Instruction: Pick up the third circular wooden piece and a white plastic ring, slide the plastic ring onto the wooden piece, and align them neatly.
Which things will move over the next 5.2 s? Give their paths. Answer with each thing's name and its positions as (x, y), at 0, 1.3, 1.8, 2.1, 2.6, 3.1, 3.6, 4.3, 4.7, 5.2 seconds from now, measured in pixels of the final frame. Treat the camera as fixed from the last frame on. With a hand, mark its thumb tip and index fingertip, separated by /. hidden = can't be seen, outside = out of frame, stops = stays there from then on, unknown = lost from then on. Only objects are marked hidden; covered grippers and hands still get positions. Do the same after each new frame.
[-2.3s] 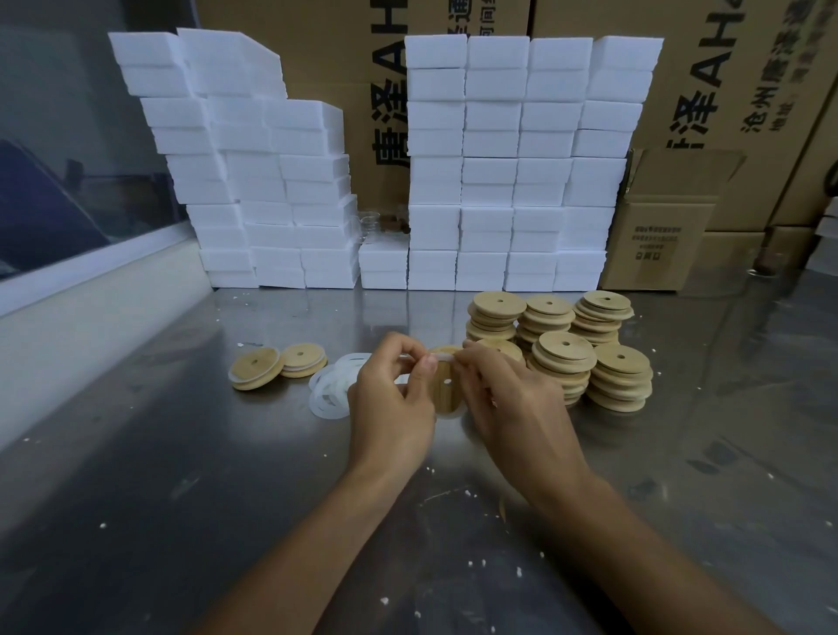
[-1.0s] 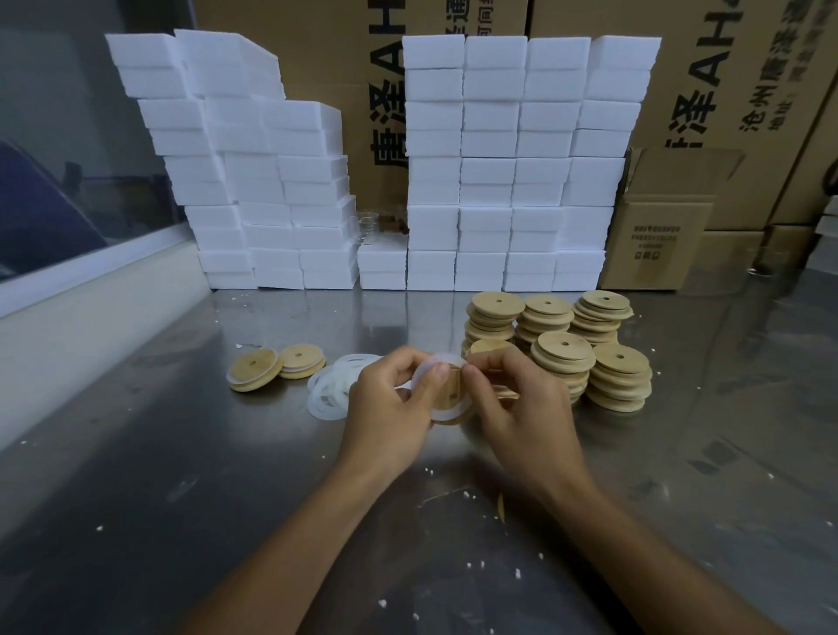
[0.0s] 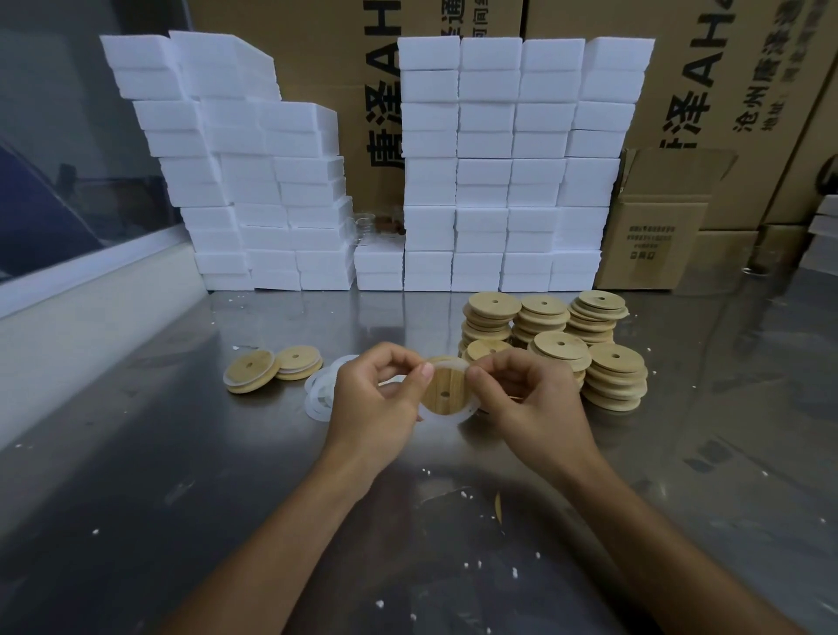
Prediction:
round wooden lid with hole: (446, 385) (443, 369) (443, 365) (448, 370) (446, 372) stops
white plastic ring: (446, 390) (443, 374) (441, 373) (448, 374) (446, 376) stops
right hand: (470, 371)/(467, 377) (462, 370)/(465, 368) (469, 367)/(471, 368) (467, 373)/(468, 369) (469, 373)/(469, 366) (472, 373)/(474, 369) (469, 374)/(469, 373) (469, 373)/(471, 370) (474, 374)/(472, 372) (469, 369)/(466, 359)

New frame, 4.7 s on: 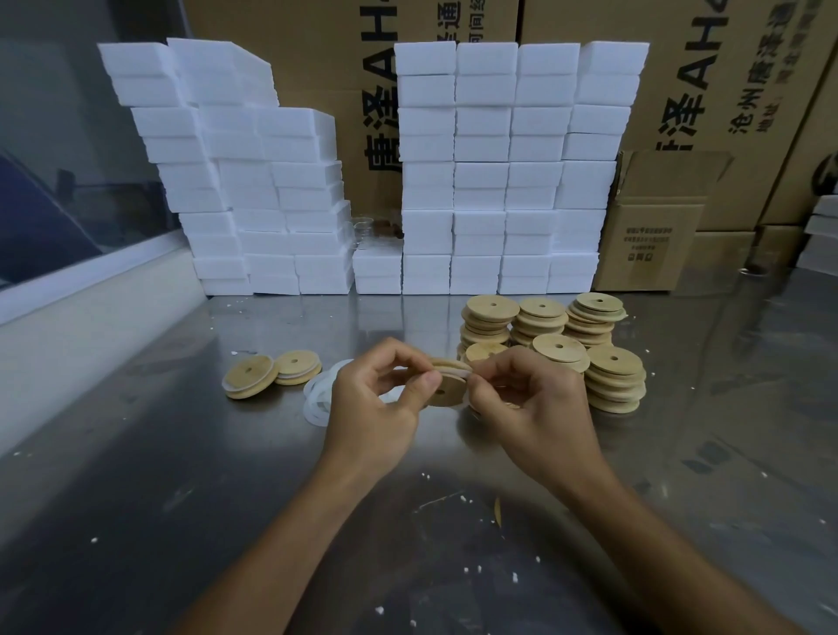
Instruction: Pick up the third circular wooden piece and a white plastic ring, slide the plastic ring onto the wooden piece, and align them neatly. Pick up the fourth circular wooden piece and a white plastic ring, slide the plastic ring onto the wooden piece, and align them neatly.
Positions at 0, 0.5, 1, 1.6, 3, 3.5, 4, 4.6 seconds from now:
round wooden lid with hole: (448, 382) (446, 381) (449, 382) (446, 377) (376, 351) (259, 364) (265, 393) (262, 402)
white plastic ring: (448, 386) (446, 385) (449, 386) (446, 380) (376, 351) (259, 363) (265, 390) (262, 400)
round wooden lid with white ring: (249, 376) (249, 376) (249, 376) (249, 376) (249, 376) (225, 371) stops
left hand: (432, 373)/(432, 368) (427, 373)/(427, 374) (432, 376)/(434, 376) (420, 370)/(419, 369) (349, 353)/(349, 357) (243, 371)/(235, 373) (234, 386)/(229, 387) (389, 391)/(394, 392)
right hand: (472, 378)/(471, 376) (468, 373)/(465, 362) (477, 378)/(468, 364) (473, 371)/(472, 359) (486, 359)/(485, 367) (508, 348)/(507, 355) (509, 358)/(521, 333) (481, 395)/(489, 367)

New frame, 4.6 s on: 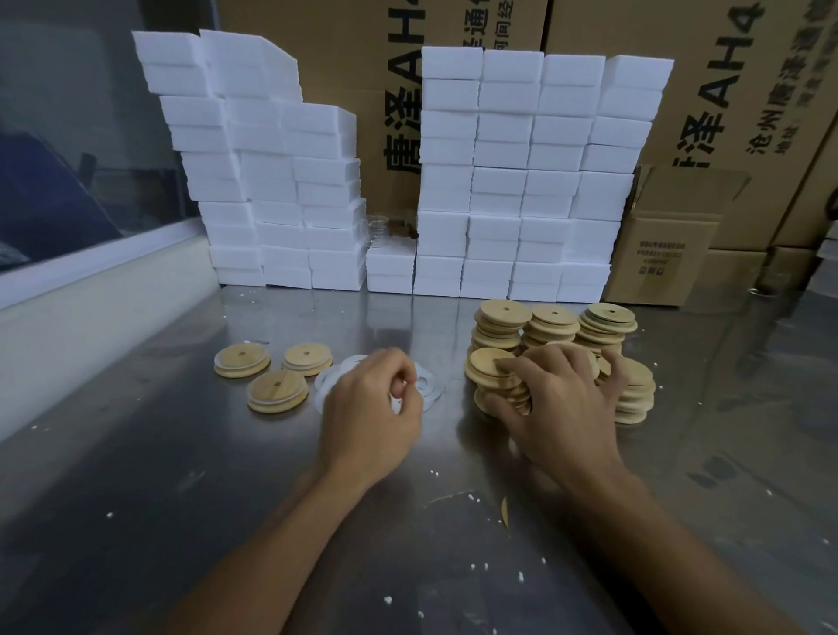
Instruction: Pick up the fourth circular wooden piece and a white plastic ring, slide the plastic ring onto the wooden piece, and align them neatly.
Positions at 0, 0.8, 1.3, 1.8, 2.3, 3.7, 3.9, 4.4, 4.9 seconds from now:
round wooden lid with hole: (494, 365) (450, 388) (487, 383) (493, 379) (473, 386) (467, 387) (464, 390) (460, 382) (460, 376)
white plastic ring: hidden hidden hidden (394, 376) (470, 395) (465, 395) (463, 398) (458, 387) (458, 383)
left hand: (402, 388)/(408, 389) (435, 382)/(446, 395) (402, 406)/(389, 395) (383, 356)/(390, 371) (441, 366)/(450, 377) (437, 373)/(437, 378) (435, 376)/(436, 381) (431, 374)/(433, 373) (434, 370)/(435, 372)
right hand: (491, 397)/(500, 371) (458, 397)/(459, 367) (480, 377)/(491, 351) (489, 373)/(502, 352) (472, 375)/(471, 378) (488, 374)/(488, 378) (486, 378)/(487, 381) (481, 384)/(478, 380) (480, 374)/(481, 371)

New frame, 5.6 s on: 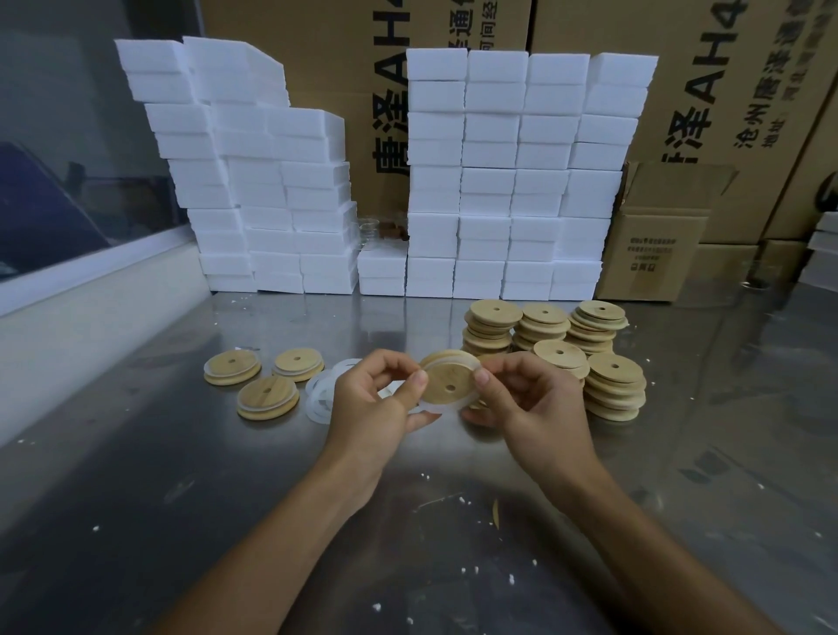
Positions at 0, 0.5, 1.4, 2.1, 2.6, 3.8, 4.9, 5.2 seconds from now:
left hand: (421, 376)/(422, 377) (431, 377)/(432, 377) (436, 378)/(439, 379) (422, 377)/(422, 379) (431, 378)/(428, 379) (436, 375)/(438, 373) stops
right hand: (476, 375)/(476, 377) (470, 384)/(471, 383) (466, 386)/(469, 381) (471, 376)/(468, 373) (471, 380)/(474, 376) (469, 384)/(471, 383) (463, 386)/(460, 384) (466, 386)/(463, 381)

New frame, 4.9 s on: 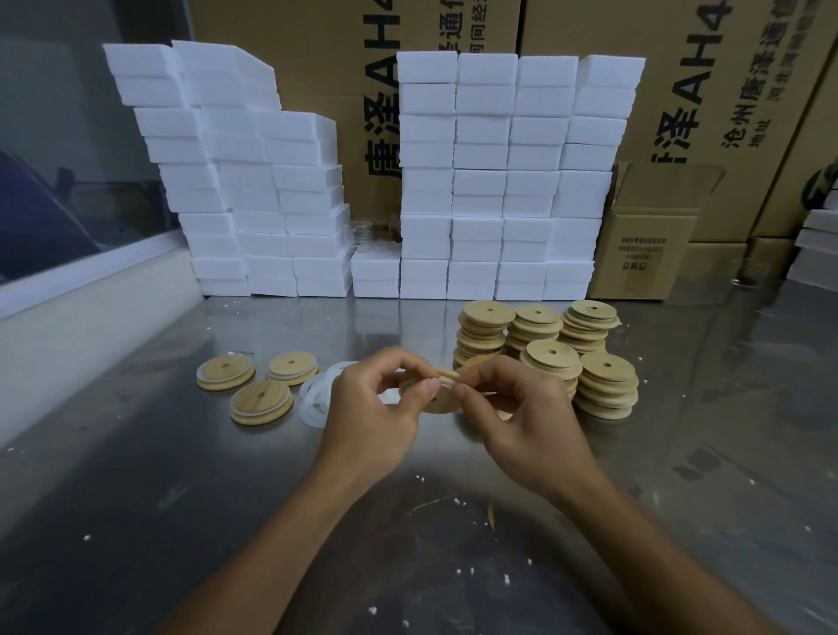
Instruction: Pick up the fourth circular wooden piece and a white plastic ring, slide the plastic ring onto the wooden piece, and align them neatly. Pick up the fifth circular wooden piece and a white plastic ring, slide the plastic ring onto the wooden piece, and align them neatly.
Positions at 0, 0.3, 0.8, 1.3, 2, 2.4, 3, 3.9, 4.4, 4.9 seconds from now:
round wooden lid with hole: (443, 391) (441, 392) (446, 394) (443, 394) (445, 394) (410, 373) (256, 381) (239, 381) stops
white plastic ring: (443, 394) (441, 395) (446, 397) (443, 396) (445, 397) (410, 373) (256, 379) (237, 379) stops
round wooden lid with hole: (551, 355) (551, 355) (551, 355) (551, 355) (551, 355) (551, 355) (545, 355) (540, 355) (500, 339) (492, 360)
left hand: (431, 381)/(435, 379) (429, 378)/(430, 380) (432, 385)/(440, 382) (429, 382)/(431, 380) (422, 381)/(419, 382) (380, 361)/(380, 369) (237, 380)/(229, 374) (376, 399)/(373, 386) (372, 394)/(371, 397) (382, 398)/(377, 383)
right hand: (456, 388)/(453, 385) (460, 387)/(456, 382) (459, 389)/(455, 387) (462, 385)/(458, 382) (453, 391)/(463, 376) (463, 384)/(466, 377) (519, 359)/(522, 350) (547, 389)/(537, 351) (512, 365)/(510, 336) (489, 371)/(492, 363)

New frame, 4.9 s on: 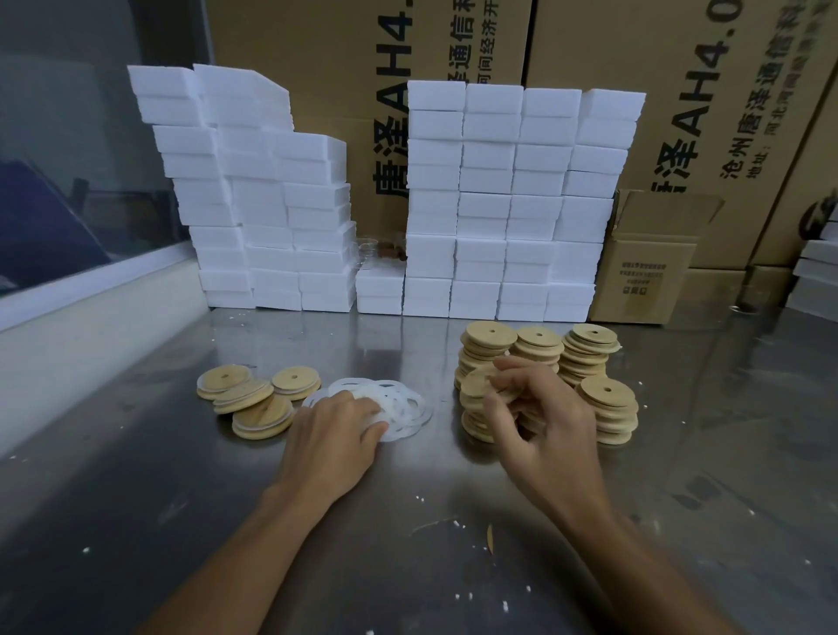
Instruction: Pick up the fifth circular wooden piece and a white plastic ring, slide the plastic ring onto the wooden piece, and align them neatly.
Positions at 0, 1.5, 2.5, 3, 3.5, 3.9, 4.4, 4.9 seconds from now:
round wooden lid with hole: (495, 384) (454, 401) (448, 409) (453, 405) (456, 408) (448, 409) (445, 402) (448, 409)
left hand: (383, 416)/(379, 400) (426, 388)/(424, 393) (416, 397)/(421, 403) (421, 401)/(427, 404) (426, 395)/(431, 402) (427, 390)/(430, 396) (417, 394)/(414, 405) (431, 398)/(433, 396)
right hand: (491, 393)/(494, 385) (470, 393)/(466, 398) (474, 399)/(472, 404) (481, 395)/(477, 409) (481, 389)/(478, 408) (471, 397)/(469, 403) (473, 396)/(470, 401) (469, 406)/(466, 403)

